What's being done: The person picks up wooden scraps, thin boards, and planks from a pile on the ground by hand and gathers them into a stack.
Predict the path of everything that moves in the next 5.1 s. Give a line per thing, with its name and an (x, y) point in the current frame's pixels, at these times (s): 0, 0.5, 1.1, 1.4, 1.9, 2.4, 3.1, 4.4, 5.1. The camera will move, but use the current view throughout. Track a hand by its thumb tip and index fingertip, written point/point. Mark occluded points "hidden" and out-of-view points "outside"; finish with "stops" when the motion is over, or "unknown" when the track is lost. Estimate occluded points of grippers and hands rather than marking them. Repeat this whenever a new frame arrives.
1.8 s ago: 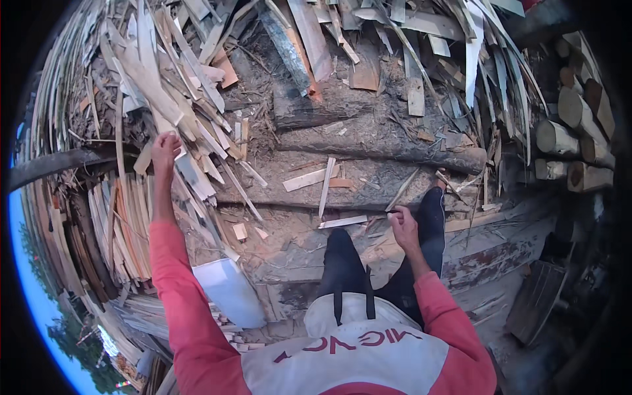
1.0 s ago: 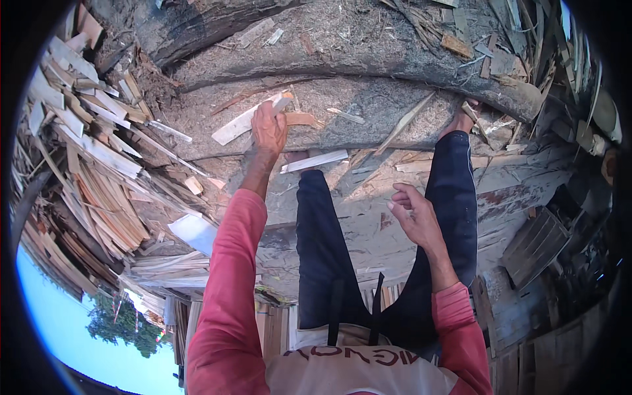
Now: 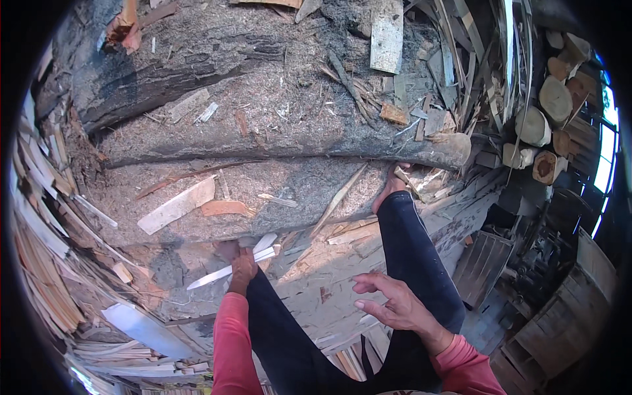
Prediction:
thin pale wooden stick: (229, 270) (311, 148) (377, 0) outside (334, 23) (242, 351) outside outside hidden
short white wooden slat: (259, 247) (298, 129) outside outside (314, 36) (226, 340) (132, 394) outside hidden
long thin whitish board: hidden outside outside outside outside (299, 162) outside hidden hidden
left hand: (256, 261)/(250, 251) (320, 153)/(311, 154) (380, 17)/outside (378, 14)/outside (344, 16)/(332, 10) (230, 360)/(222, 336) (147, 381)/(143, 380) outside unknown
right hand: (361, 304)/(360, 278) (351, 274)/(348, 249) (412, 240)/(407, 214) (413, 247)/(404, 219) (404, 245)/(399, 217) (351, 242)/(351, 219) outside outside unknown

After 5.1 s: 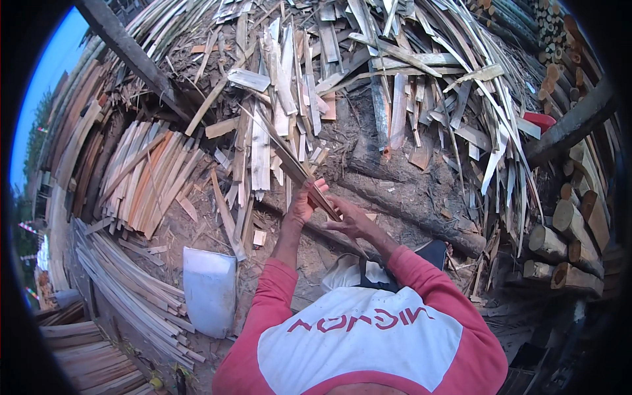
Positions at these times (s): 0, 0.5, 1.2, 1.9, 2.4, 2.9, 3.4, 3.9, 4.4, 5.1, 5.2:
thin pale wooden stick: (310, 199) (310, 172) hidden hidden hidden hidden hidden hidden hidden hidden hidden
short white wooden slat: (307, 197) (308, 172) hidden hidden hidden hidden hidden hidden hidden hidden hidden
long thin whitish board: (294, 168) (302, 148) hidden hidden hidden hidden hidden hidden hidden hidden hidden
tapered white board with orange bark back: (496, 156) (496, 156) (496, 156) (496, 156) (491, 152) (392, 165) (275, 89) (323, 114) stops
wide cream plank: (471, 135) (471, 135) (471, 135) (471, 135) (471, 135) (471, 135) (471, 135) (471, 135) (471, 135) (398, 159) (364, 132)
left hand: (312, 182)/(313, 176) (303, 137)/(307, 143) (339, 247)/(340, 247) (410, 189)/(409, 192) (482, 173)/(481, 180) (344, 226)/(339, 236) (285, 167)/(276, 169) (408, 145)/(405, 138) (429, 139)/(428, 129) (370, 221)/(368, 218) (352, 201)/(349, 197)
right hand: (330, 221)/(331, 196) (405, 266)/(412, 257) (458, 236)/(461, 233) (446, 158)/(446, 157) (476, 160)/(475, 162) (447, 164)/(442, 165) (416, 171)/(412, 174) (429, 148)/(426, 150) (455, 132)/(452, 134) (424, 151)/(421, 151) (423, 151)/(419, 151)

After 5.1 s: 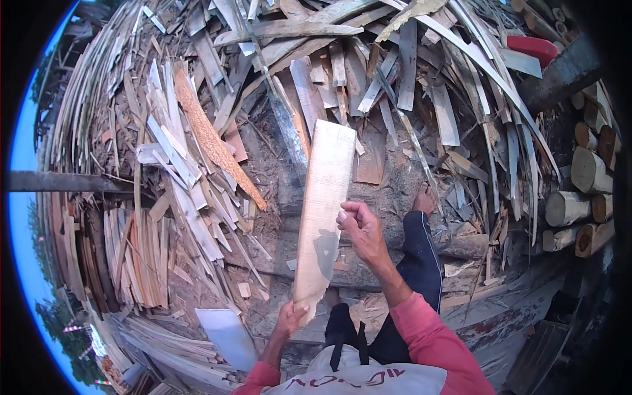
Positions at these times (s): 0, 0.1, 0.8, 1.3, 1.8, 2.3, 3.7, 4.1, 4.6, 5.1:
wide cream plank: (323, 212) (261, 200) (198, 113) stops
short pinkish board: (308, 97) (308, 97) (313, 109) (322, 147) (144, 139) (155, 147) stops
long grey-brown flexible plank: (407, 64) (407, 64) (407, 64) (407, 64) (407, 64) (412, 67) (322, 267) (234, 311) (233, 341) outside
left hand: (308, 306)/(309, 297) (276, 298)/(275, 287) (337, 157)/(318, 148) (338, 188)/(334, 181) (238, 133)/(234, 132) (411, 105)/(390, 84) (246, 394)/(237, 373) outside/(210, 388) (169, 364)/(174, 342) outside/(158, 391)
right hand: (344, 215)/(344, 208) (343, 215)/(342, 209) (365, 209)/(366, 202) (370, 214)/(368, 210) (352, 212)/(352, 206) (404, 173)/(398, 171) (324, 251)/(333, 247) (246, 293)/(242, 281) (260, 307)/(251, 284) (327, 262)/(325, 267)

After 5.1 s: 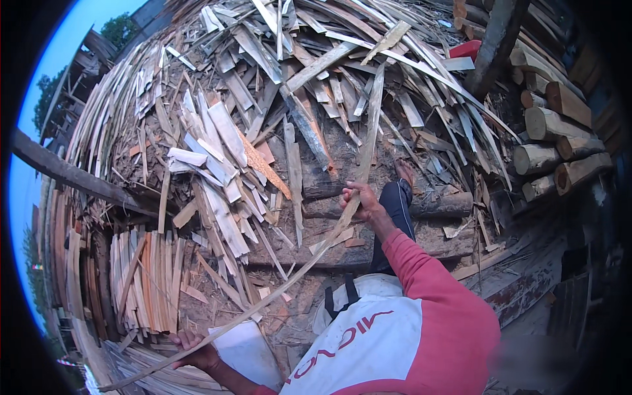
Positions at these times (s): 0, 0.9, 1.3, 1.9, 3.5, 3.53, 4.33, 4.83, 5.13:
long grey-brown flexible plank: (331, 237) (363, 252) (275, 221) (333, 264) (359, 225) (354, 225) (274, 170) (192, 148) (202, 152)
left hand: (173, 362)/(178, 341) (210, 176)/(224, 170) (126, 366)/(113, 331) (133, 189)/(127, 182) (349, 249)/(347, 241) (347, 253)/(344, 243) (321, 309)/(290, 294) (264, 186)/(258, 188) (397, 248)/(391, 249)
right hand: (349, 183)/(348, 190) (450, 227)/(433, 232) (328, 172)/(330, 170) (360, 243)/(368, 224) (359, 248)/(357, 240) (360, 246)/(357, 241) (284, 256)/(281, 247) (385, 214)/(399, 196) (413, 215)/(421, 220)

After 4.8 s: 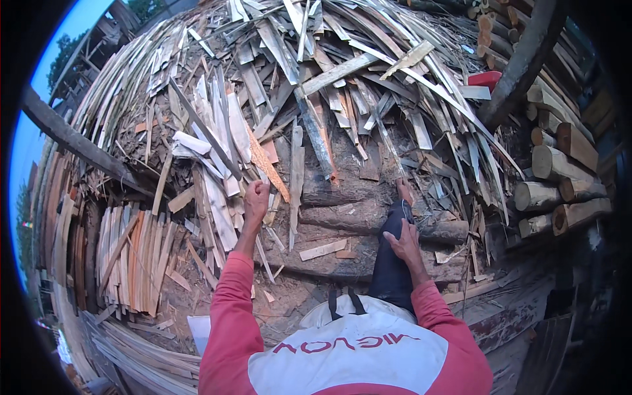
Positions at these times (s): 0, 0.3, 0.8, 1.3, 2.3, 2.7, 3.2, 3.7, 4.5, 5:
yellowish tapered bark slab: (409, 58) (409, 58) (409, 58) (409, 58) (403, 136) (337, 153) (264, 116) (257, 119) (247, 124) (247, 124)
long narrow pale strip: (444, 97) (444, 97) (444, 97) (444, 97) (444, 97) (444, 97) (444, 97) (466, 90) (411, 173) (348, 107)
left hand: (273, 185)/(267, 186) (392, 270)/(385, 270) (371, 272)/(371, 274) (361, 183)/(359, 184) (336, 218)/(340, 222) (350, 258)/(335, 250) (301, 137)/(290, 127) (384, 77)/(394, 64) (260, 257)/(256, 253) (313, 271)/(308, 273)
right hand: (386, 236)/(404, 221) (413, 242)/(420, 248) (390, 255)/(390, 249) (368, 184)/(367, 183) (403, 144)/(402, 150) (343, 178)/(340, 173) (352, 156)/(354, 146) (396, 113)/(396, 117) (382, 192)/(379, 198) (347, 176)/(358, 160)

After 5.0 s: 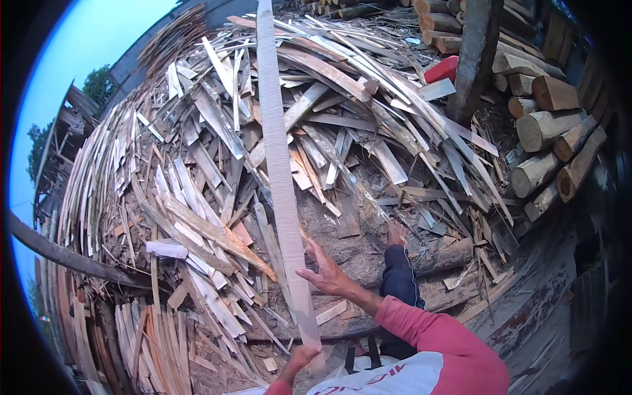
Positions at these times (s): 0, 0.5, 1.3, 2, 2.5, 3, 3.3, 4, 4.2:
long narrow pale strip: (281, 188) (287, 70) (292, 60) stops
wide reddish-brown bark board: (367, 86) (367, 86) (360, 112) (315, 274) (207, 247) (202, 213) stops
left hand: (315, 348)/(312, 348) (347, 116)/(334, 103) (373, 126)/(360, 134) (298, 380)/(292, 357) (258, 321)/(263, 314) (268, 274)/(269, 278) (379, 181)/(378, 185) (396, 112)/(395, 114) (399, 139)/(397, 138)
right hand: (303, 271)/(312, 244) (336, 211)/(339, 202) (340, 194)/(341, 188) (327, 290)/(328, 273) (246, 308)/(240, 273) (338, 259)/(339, 249) (387, 198)/(386, 198) (403, 160)/(399, 165) (401, 172)/(402, 178)

